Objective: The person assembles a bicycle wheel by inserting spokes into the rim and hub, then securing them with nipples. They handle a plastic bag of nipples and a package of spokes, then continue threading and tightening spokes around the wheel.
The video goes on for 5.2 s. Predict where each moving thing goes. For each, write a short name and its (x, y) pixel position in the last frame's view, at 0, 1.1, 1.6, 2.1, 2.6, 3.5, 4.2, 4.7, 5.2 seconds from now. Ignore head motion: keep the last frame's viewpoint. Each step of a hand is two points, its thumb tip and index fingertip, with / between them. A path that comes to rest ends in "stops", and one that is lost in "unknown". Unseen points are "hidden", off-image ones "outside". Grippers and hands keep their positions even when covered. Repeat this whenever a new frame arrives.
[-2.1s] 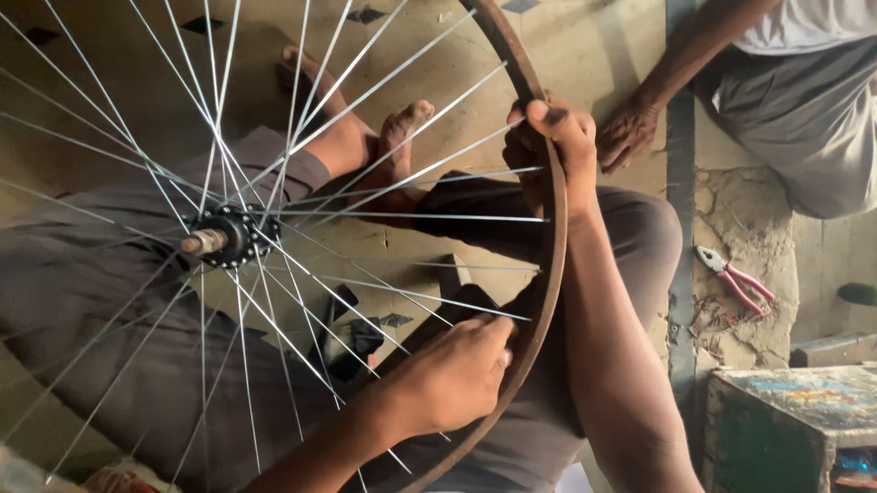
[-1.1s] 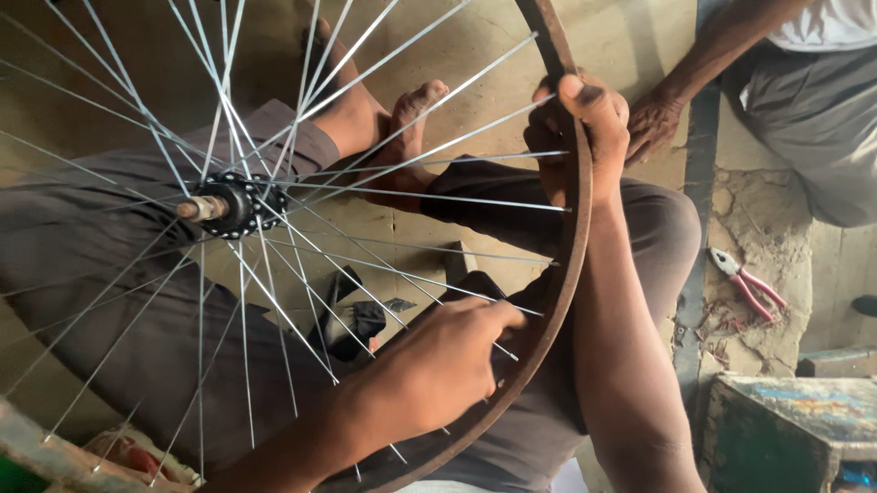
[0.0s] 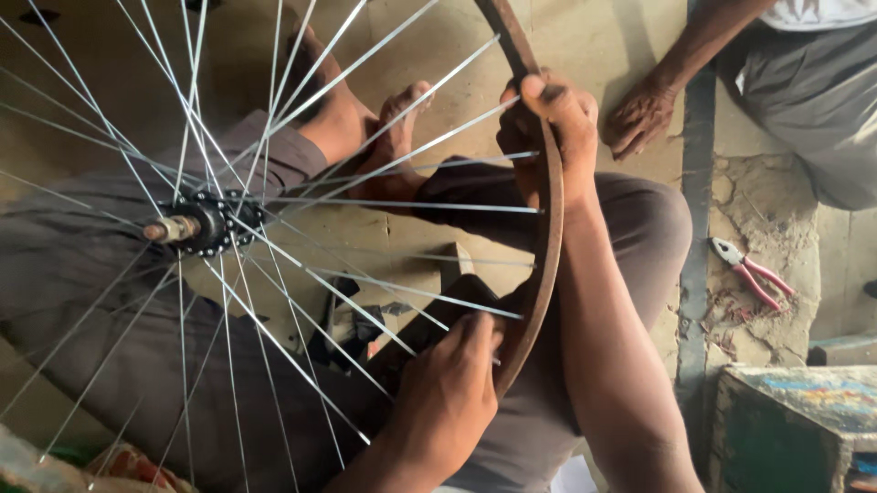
rusty spoked bicycle wheel: (214, 223) (215, 231) (229, 219) (227, 218) (287, 185) (259, 201) stops
small round metal spoke key: hidden hidden hidden (591, 426) (595, 408) (558, 399) (549, 399) stops
left hand: (490, 354)/(491, 331) (488, 361)/(499, 340) (494, 338)/(513, 317) (539, 366)/(561, 357) (537, 361)/(556, 349) (516, 353)/(519, 337) (514, 339)/(515, 325) (514, 337)/(514, 322) (511, 339)/(512, 329)
right hand: (539, 83)/(514, 103) (534, 56)/(500, 102) (596, 78)/(565, 89) (573, 393)/(584, 373) (569, 384)/(569, 369) (578, 365)/(569, 314) (571, 365)/(535, 326) stops

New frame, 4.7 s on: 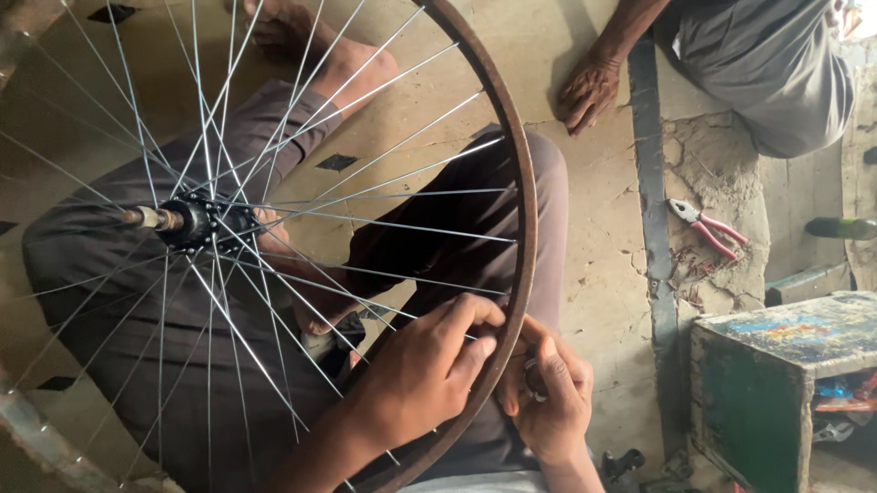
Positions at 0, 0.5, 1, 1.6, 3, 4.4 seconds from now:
rusty spoked bicycle wheel: (206, 223) (207, 226) (205, 221) (206, 226) (215, 245) (259, 260)
small round metal spoke key: (534, 382) (534, 382) (533, 377) (531, 379) (548, 344) hidden
left hand: (494, 328)/(492, 313) (491, 330)/(491, 320) (490, 328)/(492, 310) (489, 339)/(488, 313) (485, 367)/(485, 354) (477, 376)/(482, 369)
right hand: (553, 340)/(511, 312) (550, 340)/(511, 312) (547, 338)/(510, 310) (546, 342)/(509, 311) (508, 314)/(497, 322) (568, 326)/(499, 305)

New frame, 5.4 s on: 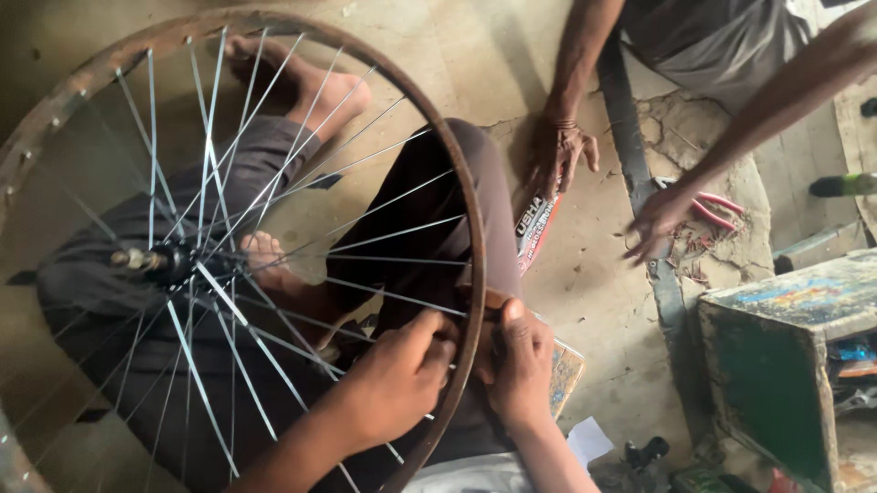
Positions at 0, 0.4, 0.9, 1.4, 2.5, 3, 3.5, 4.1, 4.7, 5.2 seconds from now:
rusty spoked bicycle wheel: (189, 266) (185, 262) (182, 268) (189, 265) (183, 269) (164, 286) stops
left hand: (450, 349)/(451, 343) (448, 346)/(447, 343) (445, 344)/(449, 339) (440, 346)/(449, 341) (429, 357)/(445, 356) (394, 390)/(408, 379) (412, 419)/(420, 408) (418, 364)/(422, 351) (433, 374)/(434, 336) (431, 376)/(433, 337)
right hand: (517, 304)/(467, 296) (514, 301)/(469, 292) (517, 298)/(472, 292) (520, 299)/(476, 289) (513, 297)/(471, 290) (472, 303)/(468, 280) (474, 301)/(470, 281) (476, 300)/(469, 279) (478, 307)/(470, 282) (490, 316)/(482, 280)

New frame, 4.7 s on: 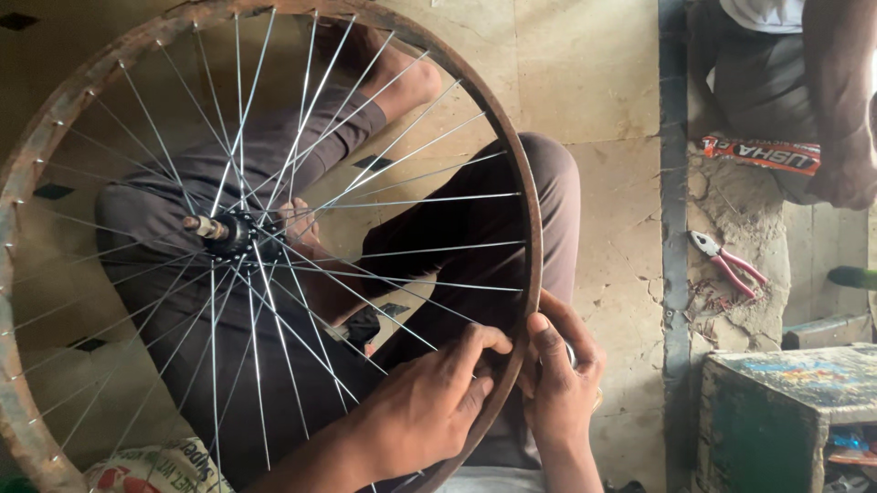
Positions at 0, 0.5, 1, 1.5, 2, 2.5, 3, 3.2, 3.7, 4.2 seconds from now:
left hand: (493, 380)/(501, 342) (492, 381)/(500, 343) (499, 364)/(494, 341) (492, 381)/(489, 356) (489, 381)/(485, 358) (486, 376)/(487, 343) (490, 371)/(490, 350) (486, 384)/(482, 374) (487, 360)/(492, 359) (494, 370)/(497, 363)

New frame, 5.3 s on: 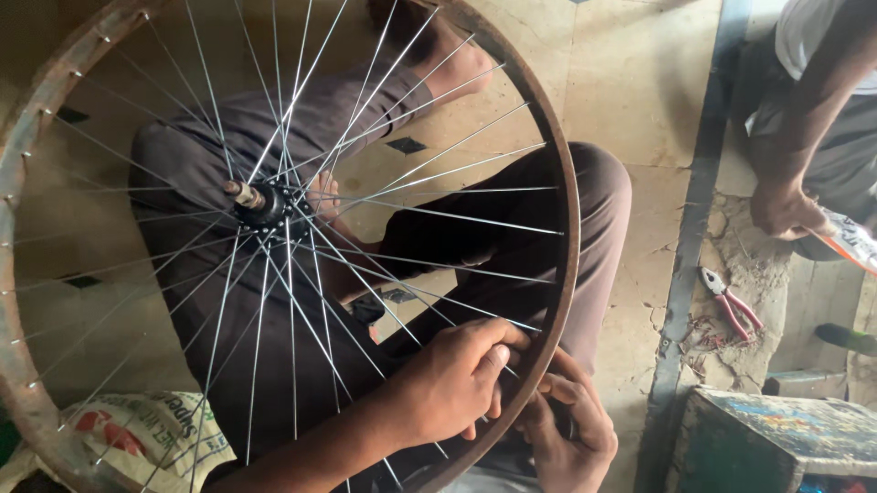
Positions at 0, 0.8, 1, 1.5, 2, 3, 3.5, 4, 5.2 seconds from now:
left hand: (507, 350)/(526, 355) (509, 348)/(521, 347) (510, 349)/(521, 347) (513, 354)/(522, 349) (512, 353)/(521, 339) (514, 348)/(521, 339) (517, 362)/(522, 340) (520, 366)/(520, 343) (526, 353)/(524, 335)

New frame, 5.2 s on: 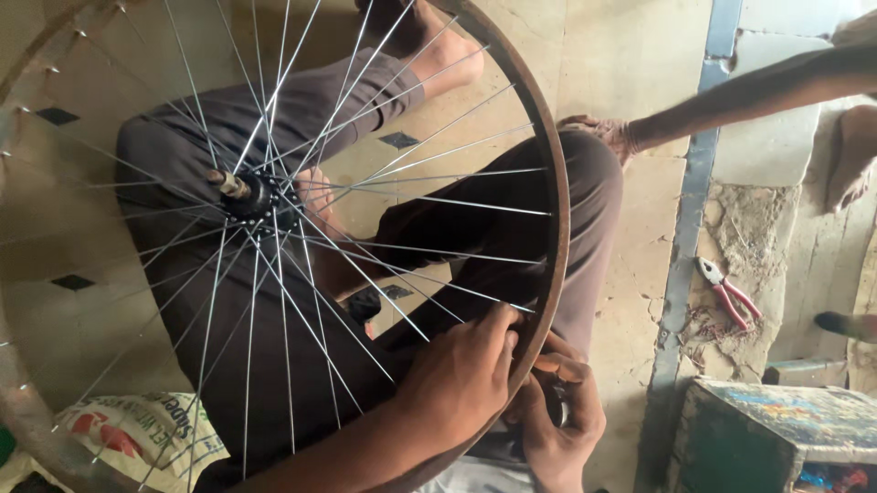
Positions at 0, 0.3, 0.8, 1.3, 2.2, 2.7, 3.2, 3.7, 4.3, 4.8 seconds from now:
small round metal spoke key: (559, 407) (560, 409) (561, 408) (560, 410) (560, 401) (590, 346) (595, 335) (598, 336) stops
left hand: (515, 341)/(514, 323) (509, 342)/(507, 320) (513, 343)/(510, 324) (512, 342)/(512, 322) (524, 319)/(534, 296) (531, 303)/(525, 282) (534, 298)/(528, 280) (529, 300)/(525, 281) (526, 302)/(524, 282) (532, 299)/(528, 288)
right hand: (525, 376)/(535, 363) (527, 376)/(536, 363) (530, 377)/(537, 365) (530, 374)/(536, 363) (527, 371)/(552, 347) (556, 325)/(551, 311) (545, 323)/(546, 312) (546, 325)/(553, 304) (548, 326)/(553, 307) (545, 327)/(549, 311)

